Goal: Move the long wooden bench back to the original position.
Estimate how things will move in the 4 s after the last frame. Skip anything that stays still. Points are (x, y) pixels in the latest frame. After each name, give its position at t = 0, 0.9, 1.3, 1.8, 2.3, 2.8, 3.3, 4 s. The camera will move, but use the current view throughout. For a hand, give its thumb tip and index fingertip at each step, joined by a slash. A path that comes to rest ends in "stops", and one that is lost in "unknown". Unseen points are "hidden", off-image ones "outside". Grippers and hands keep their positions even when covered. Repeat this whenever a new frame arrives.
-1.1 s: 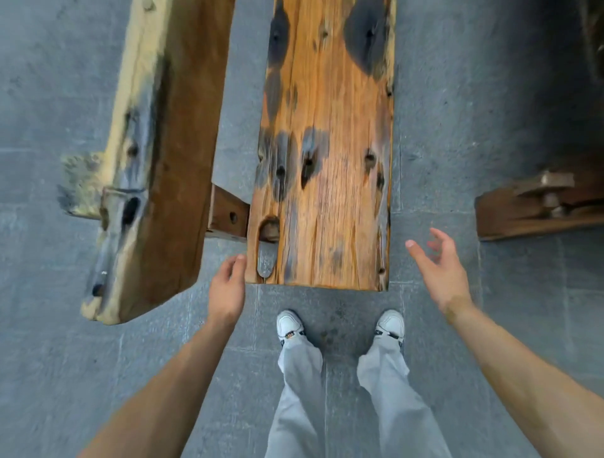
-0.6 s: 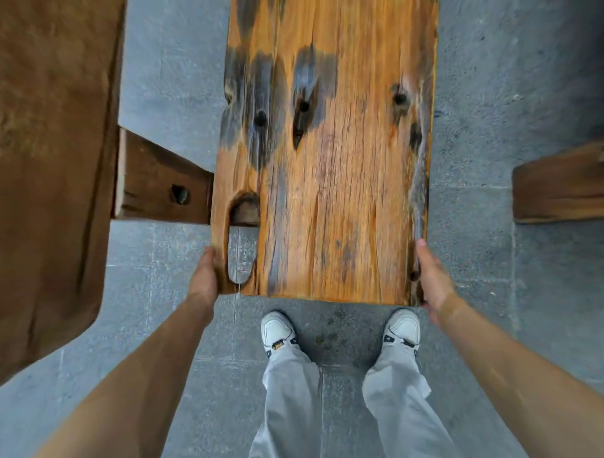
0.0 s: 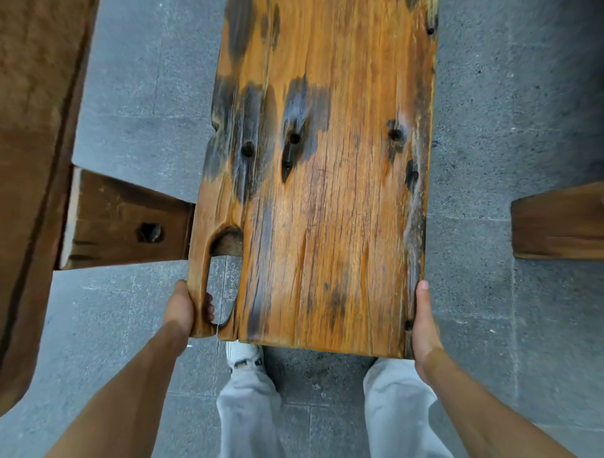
long wooden bench: (306, 147) (307, 142) (307, 148) (344, 139) (361, 142) (368, 144) (370, 144) (370, 139)
left hand: (189, 286)/(210, 300) (190, 282)/(210, 301) (190, 282)/(209, 298) (228, 282)/(252, 299) (248, 284)/(274, 301) (260, 288)/(283, 301) (262, 292)/(286, 306) (258, 292)/(282, 303)
right hand: (421, 282)/(401, 289) (424, 295)/(401, 305) (427, 297)/(405, 310) (476, 293)/(453, 304) (492, 293)/(464, 304) (502, 286)/(472, 300) stops

